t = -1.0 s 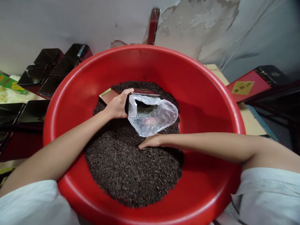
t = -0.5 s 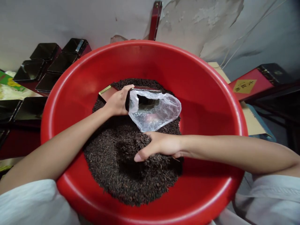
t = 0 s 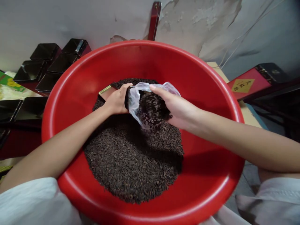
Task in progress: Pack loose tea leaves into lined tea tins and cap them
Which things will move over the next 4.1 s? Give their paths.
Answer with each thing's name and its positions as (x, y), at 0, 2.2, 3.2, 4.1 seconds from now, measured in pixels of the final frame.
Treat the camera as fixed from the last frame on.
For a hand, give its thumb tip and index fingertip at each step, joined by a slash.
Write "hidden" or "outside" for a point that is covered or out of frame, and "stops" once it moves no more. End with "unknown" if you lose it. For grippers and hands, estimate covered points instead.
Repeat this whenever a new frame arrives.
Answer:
tea tin with clear plastic liner: (141, 103) (147, 102) (146, 101) (149, 104)
left hand: (133, 109)/(134, 87) (134, 113)/(134, 89) (136, 112)/(135, 87) (137, 114)/(135, 89)

